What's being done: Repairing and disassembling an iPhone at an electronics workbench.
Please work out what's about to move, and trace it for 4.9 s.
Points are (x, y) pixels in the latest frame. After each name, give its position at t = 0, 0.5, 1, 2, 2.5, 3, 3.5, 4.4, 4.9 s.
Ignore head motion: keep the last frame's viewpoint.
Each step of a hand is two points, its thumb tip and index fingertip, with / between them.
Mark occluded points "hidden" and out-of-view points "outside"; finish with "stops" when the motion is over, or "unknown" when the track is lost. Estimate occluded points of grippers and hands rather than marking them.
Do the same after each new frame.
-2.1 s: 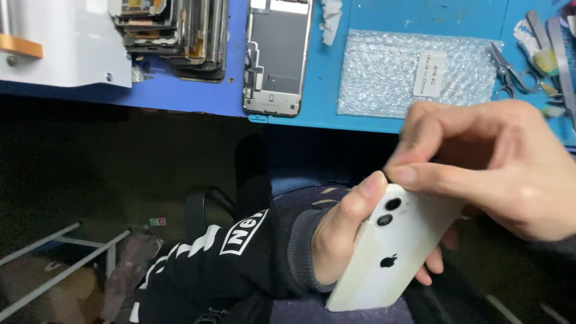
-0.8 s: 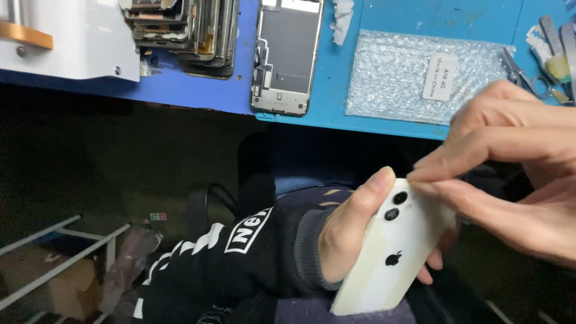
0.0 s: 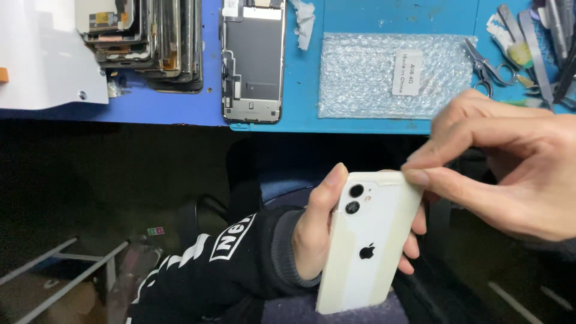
white iPhone body with taped back: (369, 243) (364, 238) (357, 243) (368, 248) (366, 252) (375, 252) (372, 253) (370, 253) (368, 251)
left hand: (329, 161)/(403, 215) (321, 159)/(400, 211) (320, 164)/(397, 216) (326, 171)/(412, 222) (323, 178)/(410, 221) (333, 178)/(408, 232) (332, 177)/(408, 228) (324, 176)/(413, 223) (327, 178)/(415, 225)
right hand: (405, 173)/(405, 166) (413, 169)/(411, 164) (404, 175)/(408, 168) (435, 182)/(433, 187) (413, 186)/(417, 185) (382, 186)/(387, 190) (389, 181)/(396, 184) (427, 185)/(428, 187) (442, 191)/(443, 199)

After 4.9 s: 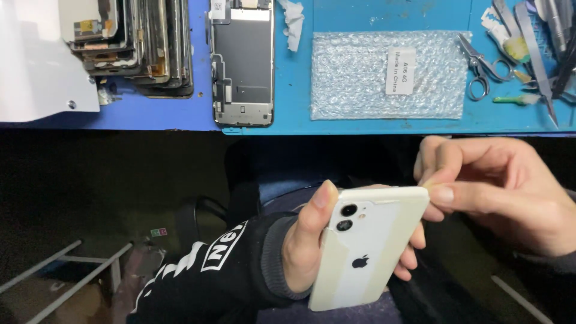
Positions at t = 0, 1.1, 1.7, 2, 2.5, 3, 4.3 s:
white iPhone body with taped back: (364, 250) (384, 212) (311, 117) (335, 116) (335, 115) (336, 114) (327, 119)
left hand: (320, 177)/(412, 223) (373, 210)/(402, 163) (268, 173)/(315, 31) (205, 75)/(363, 33) (211, 136)/(360, 49) (222, 96)/(371, 50) (211, 115)/(356, 53)
right hand: (441, 188)/(443, 195) (454, 161)/(446, 138) (405, 178)/(415, 162) (451, 151)/(437, 138) (422, 131)/(431, 135) (427, 156)/(425, 153) (423, 146)/(427, 143)

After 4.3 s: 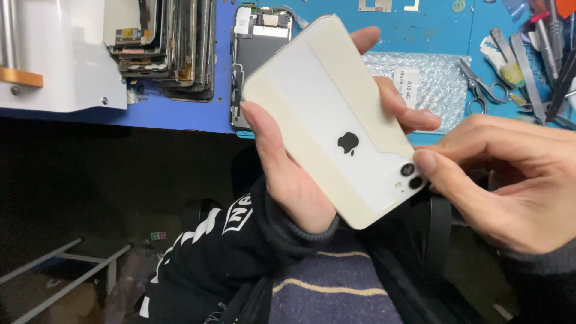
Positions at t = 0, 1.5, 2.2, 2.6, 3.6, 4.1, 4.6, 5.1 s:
white iPhone body with taped back: (336, 123) (328, 138) (330, 138) (328, 128) (328, 137) (338, 143) (370, 163) (379, 179)
left hand: (236, 113)/(364, 67) (229, 147)/(348, 79) (227, 141)/(344, 80) (231, 92)/(335, 58) (221, 144)/(350, 81) (253, 137)/(372, 105) (398, 152)/(387, 133) (414, 173)/(403, 154)
right hand: (421, 153)/(425, 150) (418, 143)/(426, 152) (417, 146)/(425, 157) (447, 139)/(445, 147) (415, 151)/(423, 152) (408, 140)/(415, 144) (422, 139)/(434, 139) (446, 136)/(450, 156)

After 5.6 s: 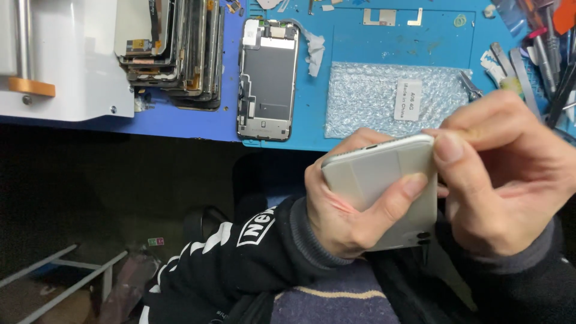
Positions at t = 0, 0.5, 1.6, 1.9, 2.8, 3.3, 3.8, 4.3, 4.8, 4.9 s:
white iPhone body with taped back: (387, 191) (390, 191) (403, 198) (410, 204) (382, 193) (352, 109) (356, 132) (414, 145) (418, 128) (424, 115)
left hand: (418, 179)/(413, 157) (417, 177)/(408, 159) (418, 213)/(415, 195) (414, 220)/(411, 205) (408, 191)/(410, 169) (307, 78)/(329, 55) (320, 145)/(298, 94) (322, 171)/(342, 95) (400, 197)/(388, 94) (407, 184)/(373, 62)
right hand: (442, 138)/(447, 159) (439, 140)/(444, 152) (455, 187)/(463, 186) (435, 198)/(470, 197) (533, 115)/(532, 99) (398, 197)/(397, 155) (435, 174)/(422, 152) (498, 139)/(496, 114) (432, 157)/(425, 107) (419, 175)/(409, 136)

